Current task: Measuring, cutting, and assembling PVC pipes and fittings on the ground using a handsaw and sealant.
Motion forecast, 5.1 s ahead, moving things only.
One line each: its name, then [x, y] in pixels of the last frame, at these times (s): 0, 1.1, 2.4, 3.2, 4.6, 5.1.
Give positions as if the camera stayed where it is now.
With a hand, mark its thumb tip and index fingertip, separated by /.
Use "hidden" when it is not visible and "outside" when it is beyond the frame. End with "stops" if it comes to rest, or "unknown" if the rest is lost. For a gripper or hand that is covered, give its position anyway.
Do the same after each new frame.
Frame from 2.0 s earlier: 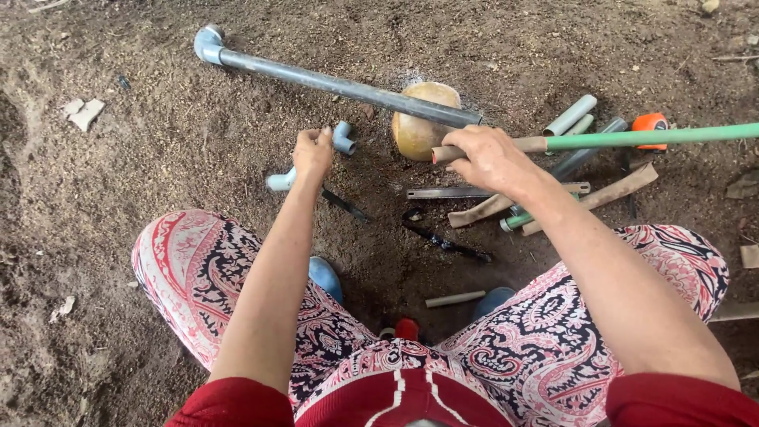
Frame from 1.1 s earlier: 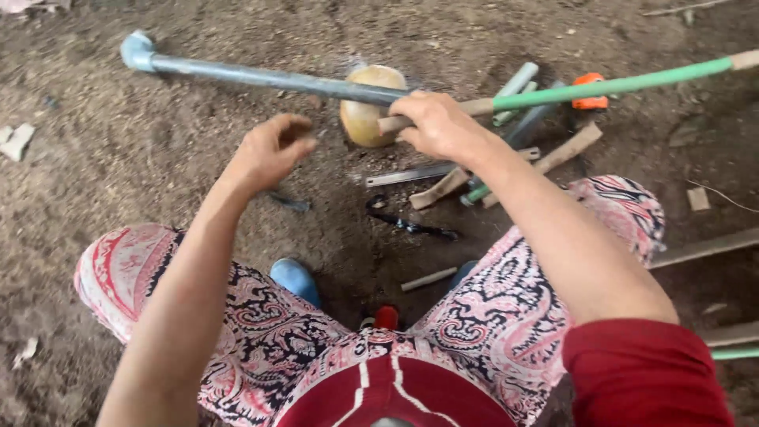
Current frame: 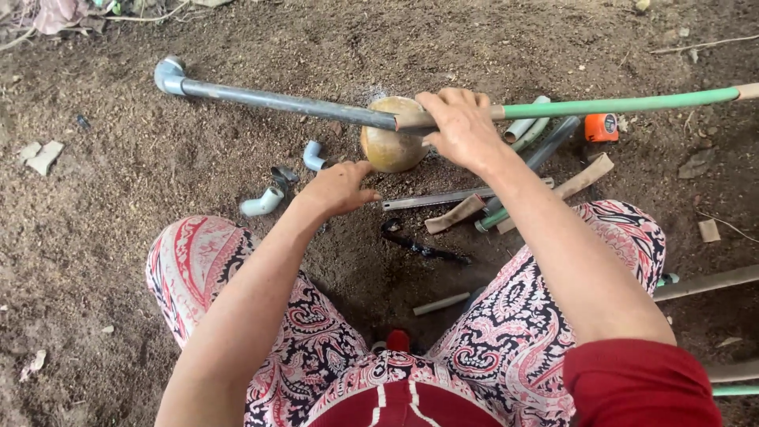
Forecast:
long green hose with tan sleeves: [587, 107] [609, 98] [609, 98] [609, 98] [609, 98] [595, 104]
short green hose piece: [503, 213] [503, 213] [522, 201] [442, 191] [389, 152] [349, 132]
slim metal tube: [465, 196] [472, 182] [449, 197] stops
left hand: [378, 195]/[370, 175] [363, 184]/[357, 163] [358, 187]/[351, 165] [394, 196]/[396, 180] [366, 174]/[361, 157] [340, 156]/[338, 139]
right hand: [431, 138]/[417, 107] [531, 181]/[530, 156] [531, 207]/[520, 198] [449, 204]/[446, 187] [466, 138]/[475, 148] [429, 138]/[414, 108]

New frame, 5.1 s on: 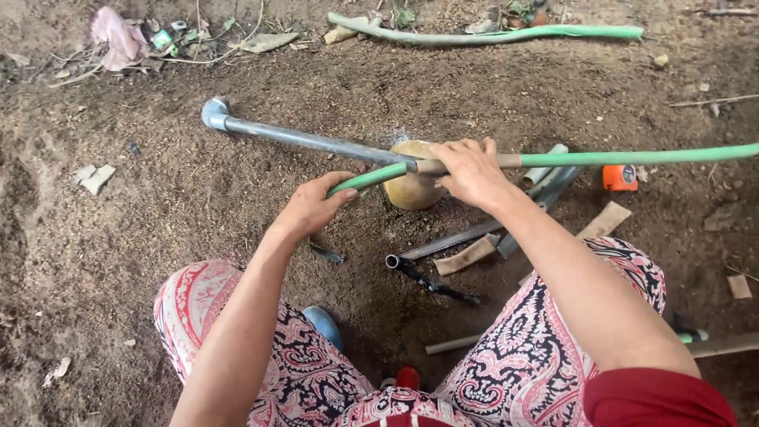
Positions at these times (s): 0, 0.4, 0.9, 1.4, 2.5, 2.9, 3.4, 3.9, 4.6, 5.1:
long green hose with tan sleeves: [605, 158] [601, 155] [612, 152] [629, 164] [611, 176] [612, 176] [609, 176] stops
short green hose piece: [365, 180] [377, 178] [380, 177] [392, 179] [405, 201] [410, 197] [410, 202] stops
left hand: [356, 198]/[355, 181] [367, 186]/[369, 176] [370, 184]/[371, 177] [377, 196]/[377, 188] [402, 213]/[406, 194] [412, 208]/[416, 186] [414, 208]/[416, 195] [412, 211]/[417, 195] [407, 215]/[416, 188] [406, 217]/[417, 187]
right hand: [442, 182]/[428, 153] [449, 174]/[432, 158] [450, 172]/[435, 164] [451, 170]/[437, 164] [455, 197]/[437, 191] [457, 192]/[437, 187] [453, 198]/[437, 196] stops

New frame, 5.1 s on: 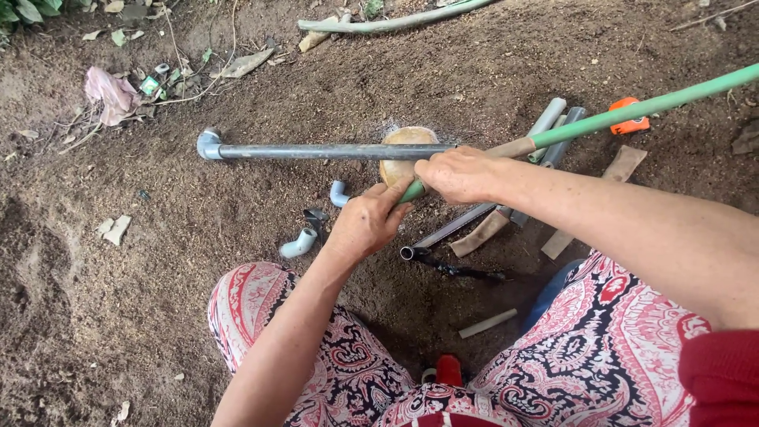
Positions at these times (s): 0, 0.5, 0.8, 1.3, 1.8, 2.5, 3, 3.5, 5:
long green hose with tan sleeves: [617, 116] [614, 113] [614, 115] [611, 118] [612, 113] [611, 120] [612, 119] [616, 117] [601, 117]
right hand: [447, 178]/[433, 181] [440, 176]/[429, 180] [436, 182]/[430, 187] [434, 183]/[429, 185] [431, 178]/[426, 177] [436, 181]/[433, 182] [441, 181]/[436, 188] [441, 184]/[430, 184] [432, 213]/[436, 196]

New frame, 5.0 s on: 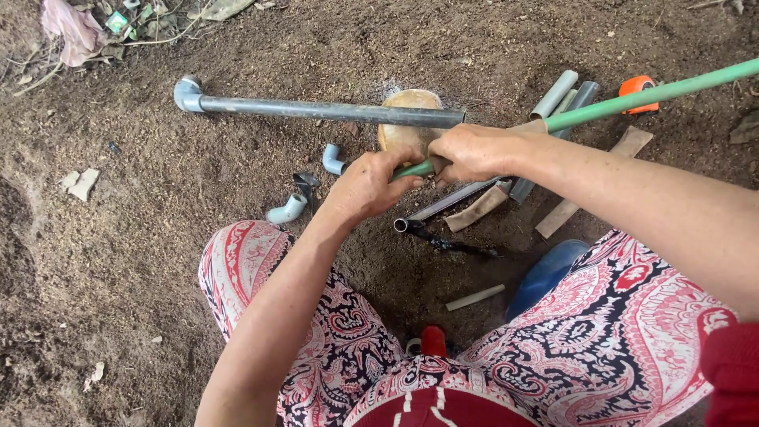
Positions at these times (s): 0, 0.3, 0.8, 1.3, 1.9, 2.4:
long green hose with tan sleeves: [626, 102] [623, 103] [630, 104] [639, 102] [628, 100] [710, 84]
short green hose piece: [404, 173] [404, 172] [416, 175] [407, 169] [394, 171] [393, 156]
left hand: [419, 184]/[422, 164] [417, 181]/[421, 166] [430, 181]/[425, 164] [414, 183]/[408, 167] [399, 189]/[394, 176] [390, 172]/[386, 149]
right hand: [440, 191]/[444, 174] [440, 190]/[442, 175] [440, 187]/[443, 176] [464, 177]/[457, 158] [463, 167]/[451, 153] [479, 118]/[486, 116]

